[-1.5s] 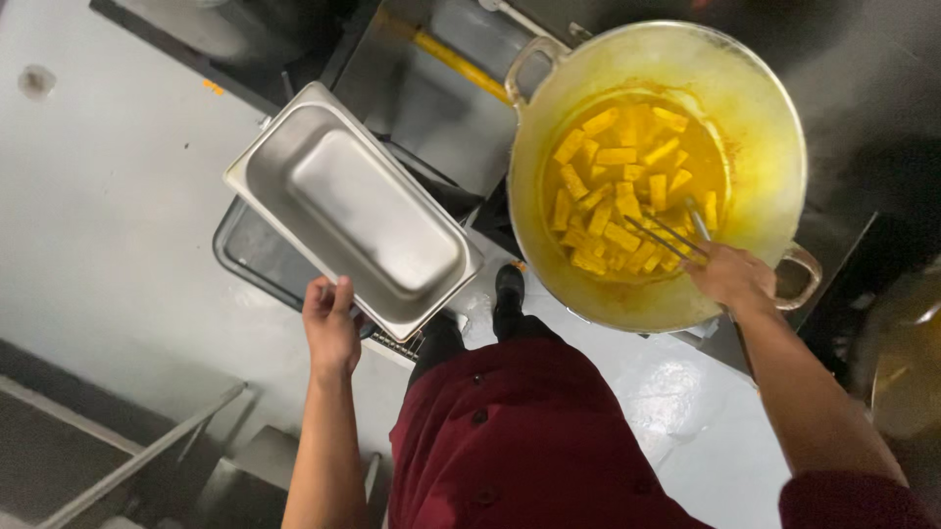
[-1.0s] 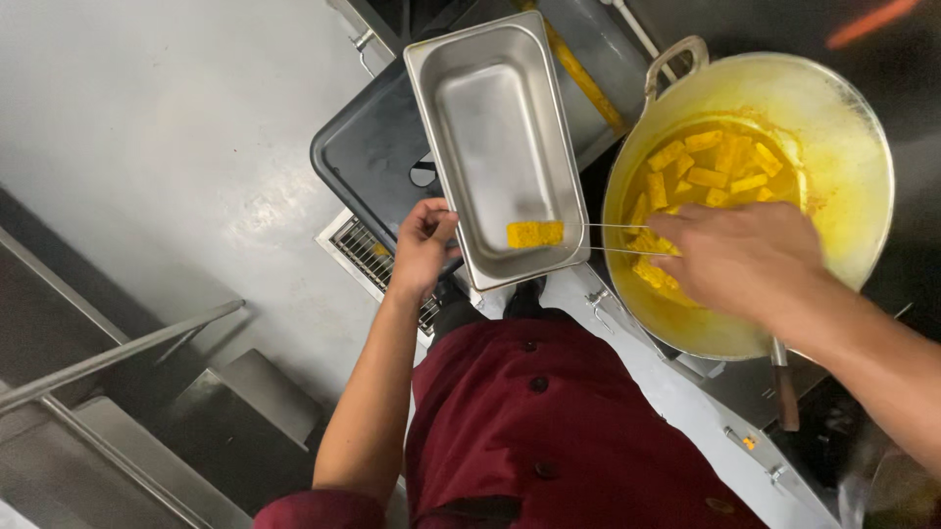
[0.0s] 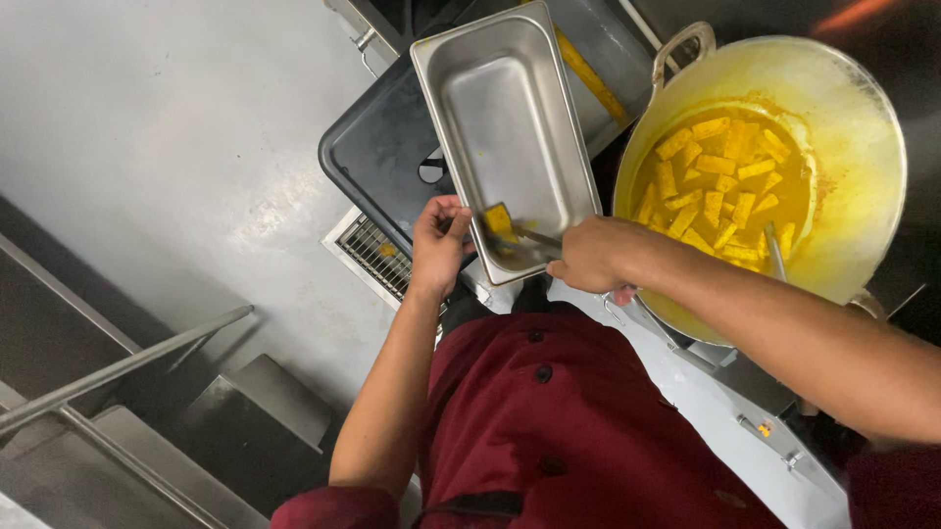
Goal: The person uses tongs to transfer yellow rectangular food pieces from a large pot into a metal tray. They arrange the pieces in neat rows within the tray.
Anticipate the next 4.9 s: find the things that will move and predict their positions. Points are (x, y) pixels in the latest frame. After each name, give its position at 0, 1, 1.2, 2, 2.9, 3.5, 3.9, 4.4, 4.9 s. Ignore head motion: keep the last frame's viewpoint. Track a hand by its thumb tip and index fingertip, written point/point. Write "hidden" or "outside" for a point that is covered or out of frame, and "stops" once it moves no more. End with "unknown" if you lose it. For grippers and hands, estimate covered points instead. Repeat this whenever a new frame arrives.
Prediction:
metal tongs: (541, 242) (706, 269) (701, 280) (684, 247) (600, 220) (579, 230) (536, 161) (568, 215) (619, 143)
rectangular steel tray: (506, 143) (495, 138) (487, 135) (505, 146) (499, 150) (508, 156) (500, 155) (496, 153) (491, 150)
yellow rectangular food piece: (500, 222) (528, 228) stops
yellow rectangular food piece: hidden hidden hidden hidden (529, 192) (491, 194) stops
left hand: (466, 211)/(465, 205) (459, 211)/(440, 201) (452, 215)/(448, 213) (492, 231)/(489, 234) (492, 236)/(491, 235) (500, 238)/(495, 239) (495, 238)/(492, 238) (488, 235)/(487, 234) (470, 239)/(473, 235)
right hand: (549, 268)/(601, 281) (725, 295)/(739, 280) (727, 298)/(738, 292) (696, 273)/(709, 271) (641, 255)/(646, 250) (602, 252)/(619, 242) (562, 192)/(583, 175) (603, 237)/(614, 228) (643, 193)/(659, 168)

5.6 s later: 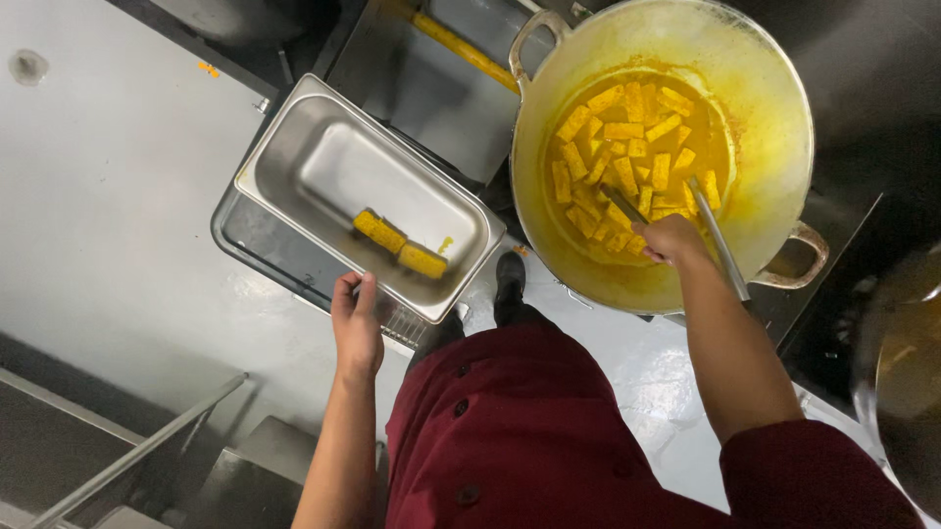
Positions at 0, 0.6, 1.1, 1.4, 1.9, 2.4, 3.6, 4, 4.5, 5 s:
metal tongs: (628, 209) (688, 227) (388, 219) (382, 211) (393, 231) (435, 236) (629, 229) (616, 219) (659, 206) (481, 222)
rectangular steel tray: (370, 198) (389, 205) (388, 210) (387, 213) (389, 214) (387, 210) (374, 210) (376, 205) (372, 202) (379, 201)
yellow rectangular food piece: hidden (624, 156) (321, 216) (327, 203) (341, 230) (341, 215) stops
yellow rectangular food piece: hidden hidden hidden hidden hidden hidden hidden hidden (610, 178) (442, 233)
left hand: (366, 279)/(369, 280) (401, 279)/(398, 274) (401, 282)/(398, 276) (401, 284)/(399, 280) (402, 286)/(396, 280) (396, 285)/(392, 281) (363, 284)/(374, 289) (359, 285)/(367, 288) (379, 279)/(379, 278) (391, 277)/(391, 273)
right hand: (635, 227)/(651, 249) (702, 244)/(688, 255) (412, 249)/(432, 224) (408, 241)/(428, 214) (410, 259)/(429, 227) (463, 268)/(483, 244) (641, 251)/(657, 249) (625, 237)/(642, 228) (672, 232)/(687, 228) (515, 234)/(527, 216)

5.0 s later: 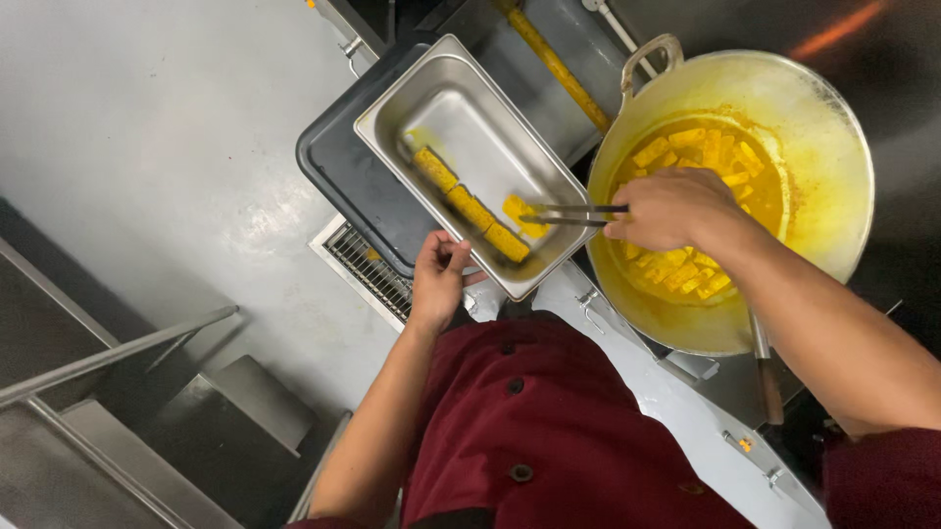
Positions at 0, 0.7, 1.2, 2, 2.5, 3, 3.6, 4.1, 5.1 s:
metal tongs: (576, 215) (737, 228) (715, 234) (685, 243) (698, 257) (594, 222) (569, 229) (560, 251) (571, 234)
yellow rectangular food piece: (525, 216) (518, 237) stops
yellow rectangular food piece: hidden hidden hidden (637, 211) (658, 205) (540, 219) (537, 224) (525, 226) (524, 223)
right hand: (610, 234)/(622, 221) (760, 262)/(783, 238) (717, 257)/(724, 255) (698, 266)/(718, 285) (702, 272)/(701, 275) (627, 239)/(639, 228) (602, 250)/(631, 239) (592, 269)/(621, 260) (599, 257)/(629, 252)

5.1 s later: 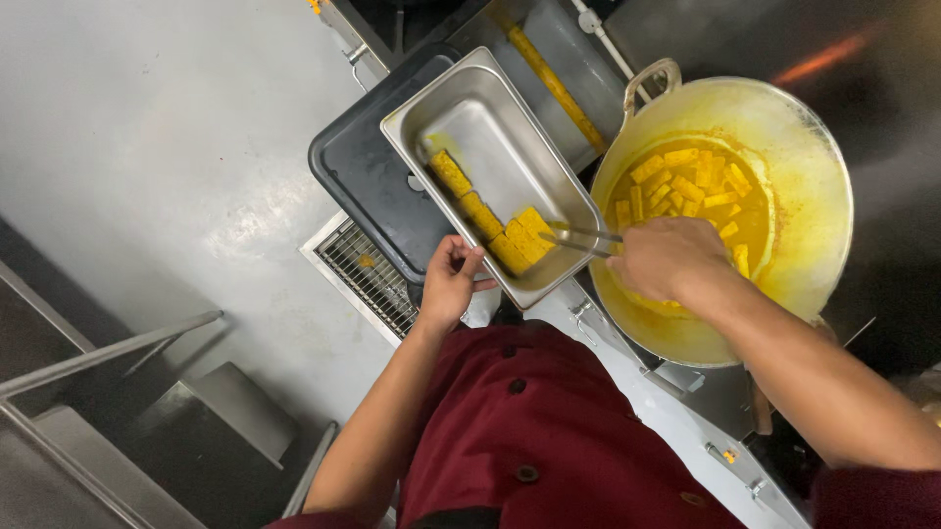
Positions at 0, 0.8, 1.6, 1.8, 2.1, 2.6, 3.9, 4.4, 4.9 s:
metal tongs: (584, 241) (661, 272) (662, 274) (674, 279) (721, 277) (594, 237) (698, 271) (718, 272) (586, 209)
yellow rectangular food piece: hidden hidden hidden hidden (661, 225) (558, 211) (553, 218) stops
yellow rectangular food piece: hidden hidden hidden hidden hidden hidden hidden (668, 239) (523, 192)
left hand: (481, 250)/(476, 247) (459, 240)/(455, 242) (468, 239)/(467, 241) (468, 237)/(468, 240) (472, 241)/(474, 242) (476, 240)/(477, 242) (467, 239)/(466, 241) (462, 239)/(463, 238) (472, 240)/(473, 239)
right hand: (612, 264)/(639, 261) (670, 296)/(692, 294) (667, 292)/(692, 291) (678, 295)/(696, 293) (727, 307)/(746, 294) (618, 260)/(632, 263) (706, 298)/(732, 300) (734, 296)/(749, 322) (620, 238)/(634, 221)

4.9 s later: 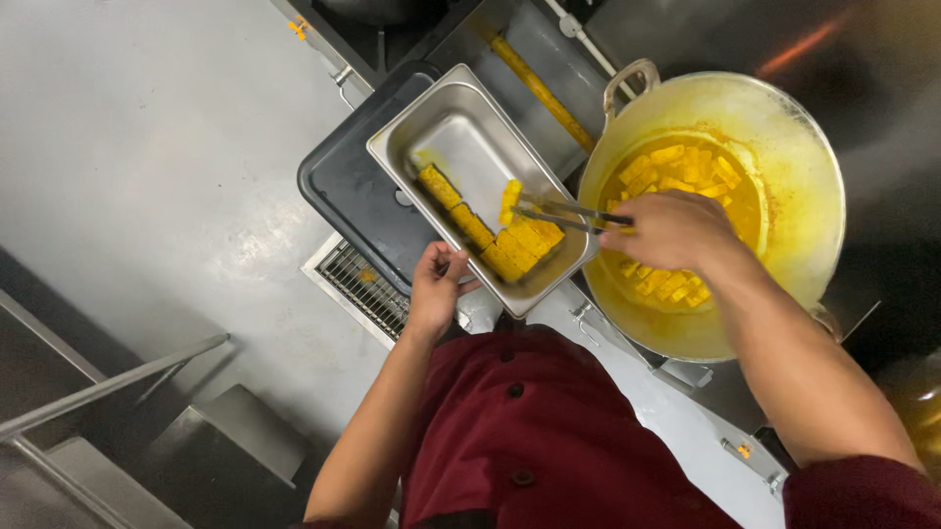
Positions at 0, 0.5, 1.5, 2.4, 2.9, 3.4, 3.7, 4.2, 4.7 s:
metal tongs: (570, 216) (525, 206) (623, 183) (666, 285) (677, 232) (519, 221) (616, 211) (671, 280) (672, 284)
yellow rectangular food piece: (510, 203) (483, 214) stops
yellow rectangular food piece: hidden hidden hidden hidden (619, 176) (493, 201) stops
left hand: (463, 254)/(463, 253) (467, 254)/(466, 255) (450, 253)/(454, 253) (437, 258)/(440, 262) (458, 252)/(461, 253) (457, 253)/(458, 255) stops
right hand: (606, 242)/(619, 225) (553, 228)/(577, 217) (653, 223)/(655, 218) (668, 304)/(682, 321) (698, 277)/(703, 261) (540, 254)/(564, 245) (636, 254)/(653, 245) (671, 301)/(690, 332) (671, 301)/(685, 323)

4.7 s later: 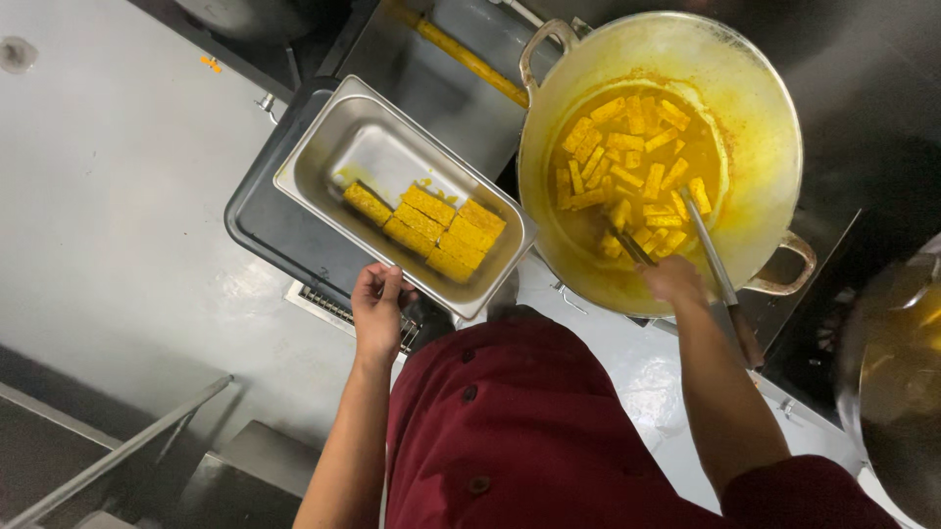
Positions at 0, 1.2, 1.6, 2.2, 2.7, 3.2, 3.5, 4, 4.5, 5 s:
metal tongs: (632, 247) (471, 197) (576, 180) (632, 253) (662, 243) (437, 196) (412, 178) (423, 191) (415, 212) (600, 195)
yellow rectangular food piece: (619, 215) (443, 191) stops
yellow rectangular food piece: hidden hidden hidden hidden (640, 212) (376, 175) (364, 196) (382, 184) (370, 198) (384, 193)
right hand: (634, 265)/(653, 283) (502, 229)/(530, 216) (609, 226)/(626, 220) (634, 270)/(653, 294) (671, 269)/(686, 285) (467, 223)/(485, 204) (441, 211)/(465, 191) (450, 219)/(475, 202) (437, 235)/(460, 215) (613, 221)/(633, 232)

